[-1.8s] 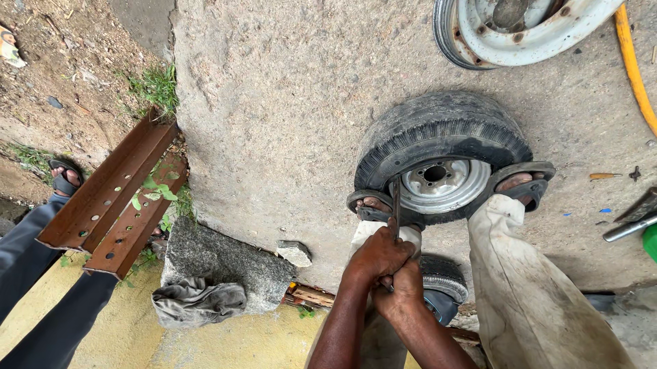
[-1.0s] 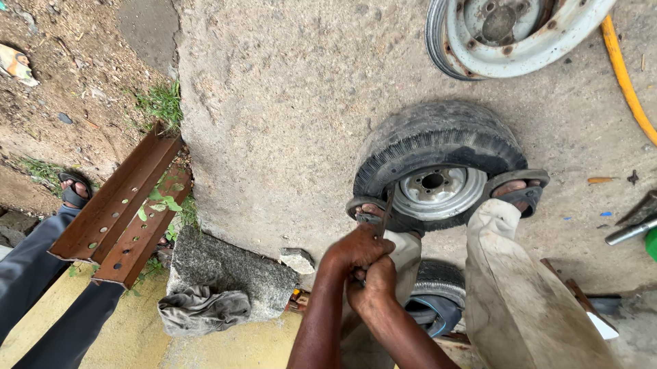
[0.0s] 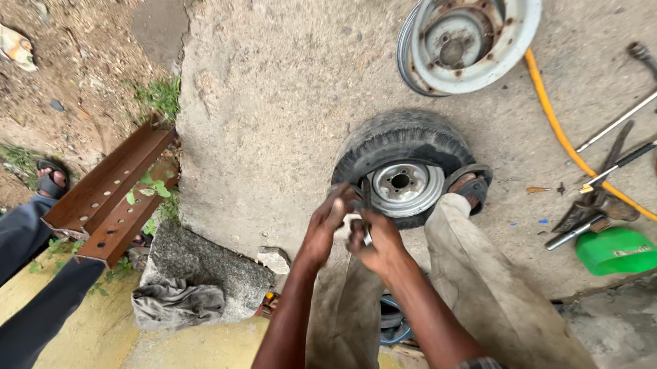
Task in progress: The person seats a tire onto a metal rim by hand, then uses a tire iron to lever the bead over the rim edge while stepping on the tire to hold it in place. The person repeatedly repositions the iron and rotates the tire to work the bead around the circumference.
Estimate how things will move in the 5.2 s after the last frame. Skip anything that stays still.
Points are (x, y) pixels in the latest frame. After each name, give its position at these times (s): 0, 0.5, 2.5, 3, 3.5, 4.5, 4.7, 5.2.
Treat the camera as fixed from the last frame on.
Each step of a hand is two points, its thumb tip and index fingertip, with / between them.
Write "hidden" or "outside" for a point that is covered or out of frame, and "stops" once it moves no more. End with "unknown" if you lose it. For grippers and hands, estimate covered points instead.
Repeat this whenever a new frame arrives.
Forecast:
metal tire iron: (366, 205) (410, 189) hidden hidden outside outside (520, 357) (418, 244)
left hand: (341, 201)/(340, 186) (285, 363)/(278, 356) unknown
right hand: (360, 207)/(355, 209) (412, 207)/(408, 210) unknown

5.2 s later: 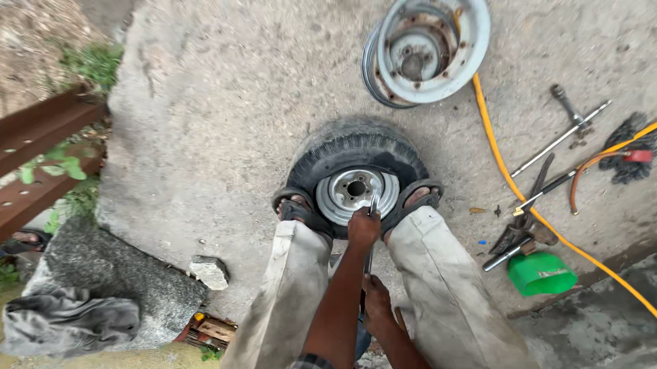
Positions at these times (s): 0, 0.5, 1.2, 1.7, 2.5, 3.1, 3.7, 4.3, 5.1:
metal tire iron: (369, 256) (374, 212) (378, 230) (406, 225) (425, 214) (439, 219) (431, 209) (431, 211) (425, 144)
left hand: (383, 200)/(374, 200) (381, 193)/(376, 191) (366, 225)/(363, 230) (403, 240)/(413, 239) (434, 213)/(446, 213) (439, 212)/(456, 213) (438, 199)/(451, 202) (443, 209)/(447, 206) (432, 106)/(446, 115)
right hand: (364, 269)/(355, 274) (358, 236)/(354, 230) (371, 260)/(373, 255) (412, 269)/(410, 233) (433, 234)/(427, 231) (451, 237)/(442, 238) (442, 230)/(438, 232) (451, 230)/(452, 240) (462, 123)/(468, 121)

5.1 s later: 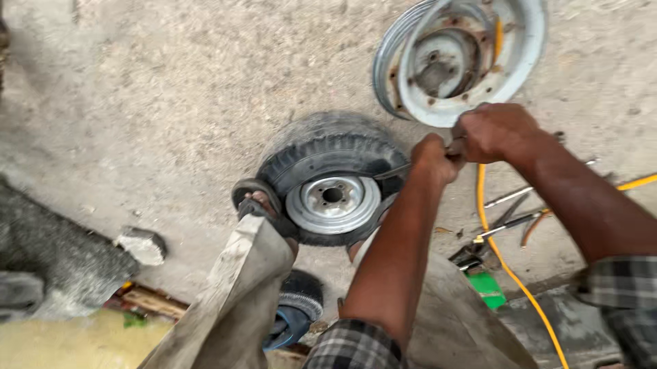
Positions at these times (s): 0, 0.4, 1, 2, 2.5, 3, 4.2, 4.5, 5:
metal tire iron: (419, 164) (426, 172) (426, 148) (438, 177) (430, 171) (423, 202) (419, 198) (417, 199) (399, 185)
left hand: (440, 126)/(449, 137) (249, 235)/(249, 221) outside/(217, 364) outside outside outside outside outside (391, 244)/(390, 239)
right hand: (464, 154)/(470, 151) (452, 176)/(455, 169) (458, 141)/(458, 144) (471, 188)/(467, 179) (456, 166)/(468, 174) (441, 224)/(448, 221) (432, 218)/(438, 210) (434, 236)/(436, 231) (388, 228)/(387, 222)

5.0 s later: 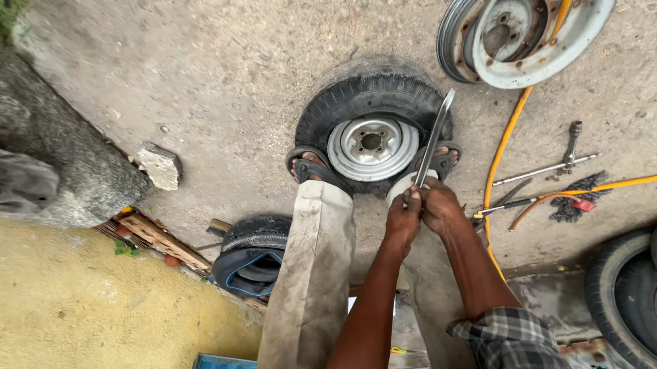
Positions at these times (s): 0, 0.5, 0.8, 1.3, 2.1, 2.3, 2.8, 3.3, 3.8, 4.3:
metal tire iron: (431, 146) (397, 184) (394, 176) (392, 174) (389, 179) (389, 182) (400, 184) (432, 170) (433, 175) (459, 165)
left hand: (416, 197)/(409, 197) (382, 228)/(386, 233) (379, 215)/(382, 222) (376, 206)/(378, 217) (378, 215)/(379, 225) (381, 225)/(382, 232) (381, 217)/(406, 230) (434, 193)/(462, 204) (428, 193)/(451, 207) (466, 179)/(497, 185)
right hand: (413, 184)/(411, 180) (401, 157)/(396, 162) (402, 149)/(396, 154) (401, 147)/(393, 153) (398, 149)/(390, 160) (384, 184)/(380, 181) (389, 194)/(405, 162) (429, 183)/(422, 171) (421, 180)/(428, 160) (448, 172)/(443, 151)

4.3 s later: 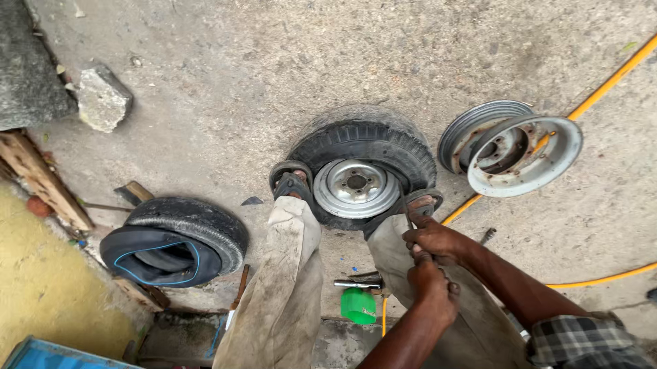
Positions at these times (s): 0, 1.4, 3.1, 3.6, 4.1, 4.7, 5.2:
metal tire iron: (417, 234) (450, 181) (456, 141) (448, 129) (466, 127) (534, 232) outside
left hand: (418, 248)/(440, 263) (239, 275)/(236, 260) outside/(247, 367) outside outside/(246, 366) (281, 351)/(261, 327) (253, 366)/(236, 327)
right hand: (407, 237)/(405, 214) (480, 191)/(486, 191) (485, 116)/(489, 124) (474, 98)/(471, 95) (496, 97)/(511, 86) (581, 278)/(581, 269) outside

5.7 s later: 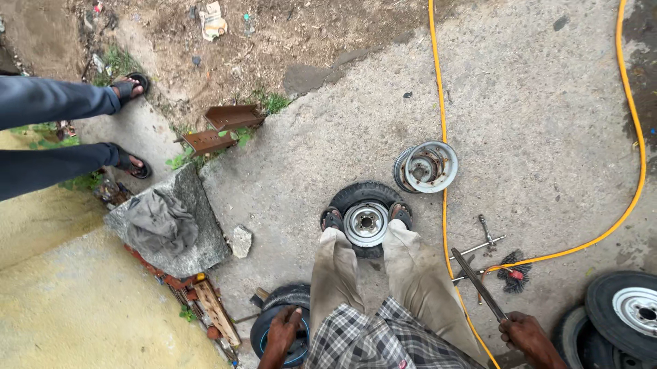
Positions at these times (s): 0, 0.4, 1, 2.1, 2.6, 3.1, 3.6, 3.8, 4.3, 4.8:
metal tire iron: (483, 290) (455, 310) (471, 330) (470, 302) (494, 323) (487, 310) (483, 350) (483, 324) (488, 319) (467, 335)
left hand: (301, 304)/(296, 302) (265, 329)/(266, 314) (295, 289)/(286, 283) (264, 291)/(257, 287) (301, 298)/(293, 298) (315, 266)/(304, 261) (278, 276)/(267, 273) (297, 266)/(284, 262) (294, 255)/(282, 247) (307, 251)/(292, 244)
right hand: (495, 313)/(493, 320) (465, 336)/(464, 344) (474, 355)/(477, 358) (481, 327)/(481, 323) (504, 343)/(504, 346) (495, 329)/(495, 326) (490, 364)/(491, 368) (487, 338)/(492, 343) (495, 341)/(495, 343) (470, 349)/(474, 354)

